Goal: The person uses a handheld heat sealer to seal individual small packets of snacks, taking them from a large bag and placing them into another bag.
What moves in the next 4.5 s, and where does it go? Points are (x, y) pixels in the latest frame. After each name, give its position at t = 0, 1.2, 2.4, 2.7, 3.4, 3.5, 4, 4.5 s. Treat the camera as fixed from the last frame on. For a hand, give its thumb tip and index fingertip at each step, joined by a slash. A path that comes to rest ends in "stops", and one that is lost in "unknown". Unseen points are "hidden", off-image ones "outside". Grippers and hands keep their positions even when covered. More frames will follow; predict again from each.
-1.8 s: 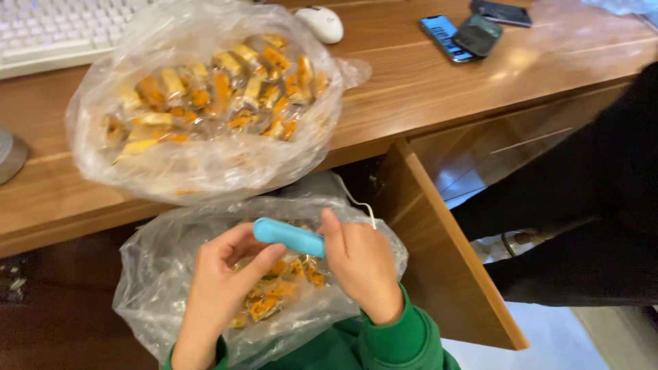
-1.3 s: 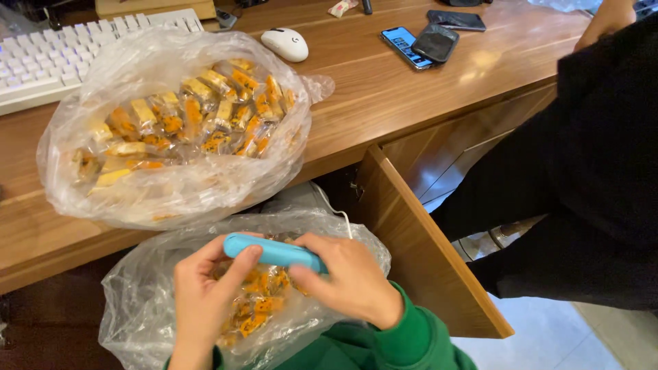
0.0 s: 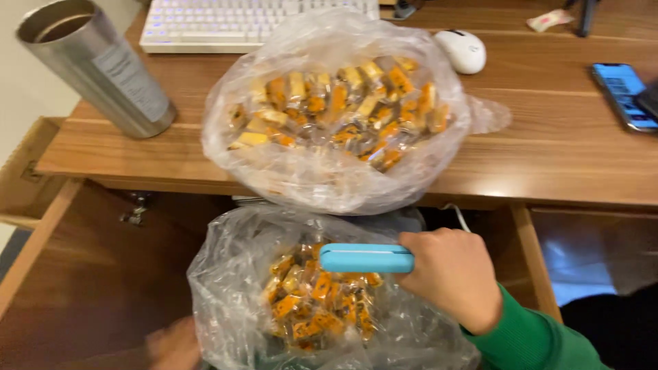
light blue handheld heat sealer: (375, 258) (380, 283) (433, 239) (456, 221) outside outside (529, 271) (533, 271)
small clear packet of orange snack: hidden hidden (363, 275) (392, 270) (427, 266) (427, 266) (429, 284) (416, 288)
left hand: (210, 329)/(203, 326) (328, 117)/(347, 111) (365, 285)/(362, 266) (399, 283)/(394, 266) (419, 258)/(424, 246) (421, 260)/(427, 250) (428, 275)/(433, 266) (421, 272)/(421, 268)
right hand: (404, 267)/(416, 261) (416, 297)/(423, 286) (407, 281)/(406, 254) (411, 262)/(420, 223) outside outside (455, 275)/(497, 235) (452, 280)/(494, 238)

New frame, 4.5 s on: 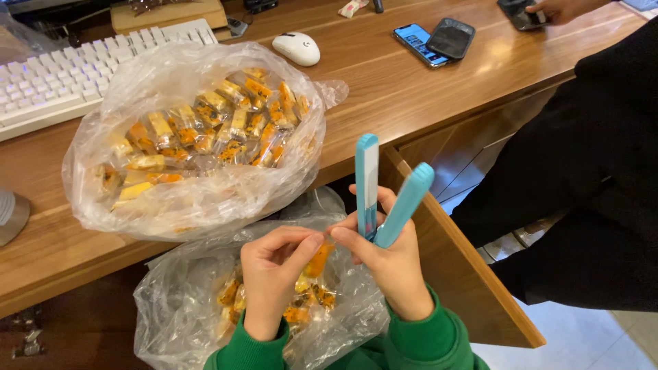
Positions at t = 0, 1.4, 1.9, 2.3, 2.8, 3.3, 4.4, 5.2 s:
light blue handheld heat sealer: (387, 200) (342, 236) (327, 229) (313, 215) (314, 208) (319, 202) (319, 191) (323, 185)
small clear packet of orange snack: (317, 258) (314, 273) (311, 269) (312, 251) (312, 244) (321, 248) (318, 233) (317, 225)
left hand: (317, 243)/(316, 240) (325, 252)/(321, 250) (288, 246)/(293, 219) (333, 270)/(323, 274) (326, 265)/(331, 255) (322, 280)/(332, 282) (325, 265)/(330, 271) (325, 252)/(323, 265)
right hand: (337, 236)/(355, 190) (371, 211)/(359, 258) (344, 197)/(355, 248) (324, 179)/(355, 227) (333, 171)/(350, 200) (341, 165)/(354, 197) (342, 160)/(359, 182) (347, 153)/(368, 186)

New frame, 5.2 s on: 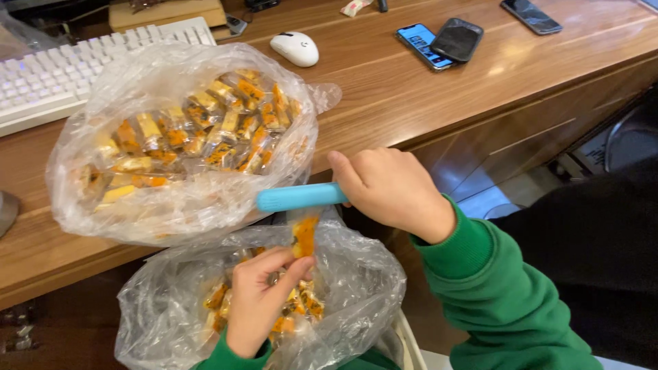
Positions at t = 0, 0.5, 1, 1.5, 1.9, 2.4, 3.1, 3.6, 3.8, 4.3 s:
light blue handheld heat sealer: (309, 195) (312, 195) (310, 197) (310, 198) (309, 202) (304, 208) (305, 209) (299, 213) (310, 183) (317, 182)
small clear packet of orange snack: (303, 235) (308, 240) (305, 238) (307, 238) (307, 240) (302, 242) (302, 245) (296, 244) (291, 244) (292, 250)
left hand: (309, 264)/(307, 277) (315, 273)/(321, 270) (313, 271)/(321, 269) (313, 267)/(323, 272) (313, 272)/(310, 278) (312, 264)/(310, 265) (304, 268)/(315, 256) (304, 264)/(307, 255) (300, 261)/(307, 255) (297, 265)/(282, 215)
right hand: (335, 164)/(357, 197) (337, 161)/(360, 205) (336, 162)/(359, 205) (336, 165)/(359, 206) (334, 168)/(358, 210) (328, 173)/(358, 207) (326, 173)/(344, 202) (320, 179)/(340, 206) (339, 148)/(338, 188) (344, 143)/(342, 188)

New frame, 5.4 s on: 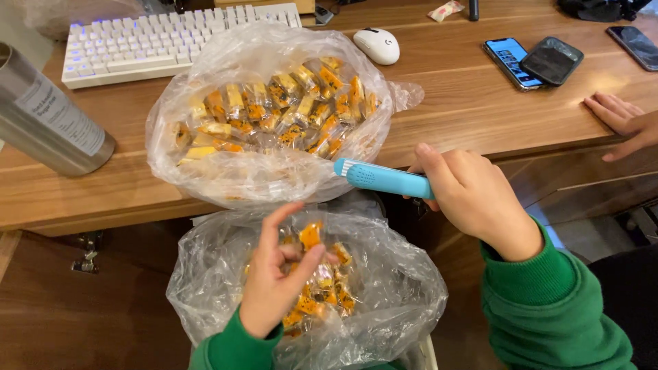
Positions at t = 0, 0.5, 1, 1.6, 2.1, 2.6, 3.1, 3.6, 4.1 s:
light blue handheld heat sealer: (391, 180) (365, 214) (376, 210) (385, 197) (366, 207) (421, 160) (437, 152) (422, 159) (417, 138)
small clear packet of orange snack: (311, 237) (339, 249) (333, 241) (331, 244) (331, 242) hidden hidden hidden hidden
small clear packet of orange snack: hidden hidden hidden hidden hidden hidden hidden (279, 115) (360, 209)
left hand: (318, 253)/(298, 202) (344, 269)/(335, 220) (337, 259)/(344, 223) (336, 263)/(342, 220) (336, 259)/(339, 219) (301, 256)/(300, 224) (285, 146)/(276, 137) (282, 125)/(273, 82) (365, 239)/(355, 193)
right hand: (426, 149)/(413, 188) (386, 168)/(341, 187) (380, 164)/(323, 187) (393, 161)/(334, 174) (372, 170)/(323, 192) (445, 124)/(364, 151) (457, 127)/(380, 140) (454, 116)/(370, 151) (389, 198)/(389, 136)

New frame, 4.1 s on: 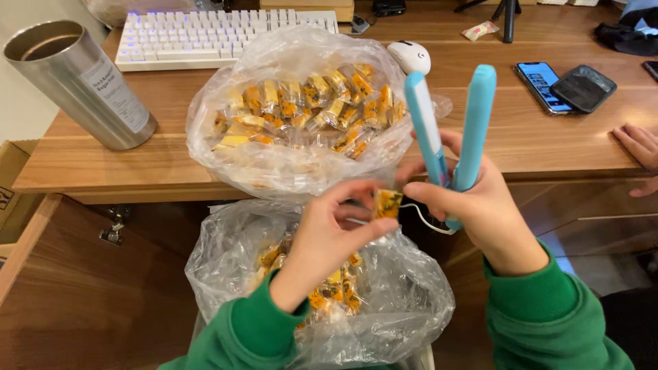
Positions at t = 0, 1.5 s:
light blue handheld heat sealer: (449, 139) (401, 164)
small clear packet of orange snack: (387, 202) (362, 226)
left hand: (389, 230)/(383, 187) (356, 209)/(358, 205)
right hand: (417, 193)/(421, 135) (375, 215)/(386, 166)

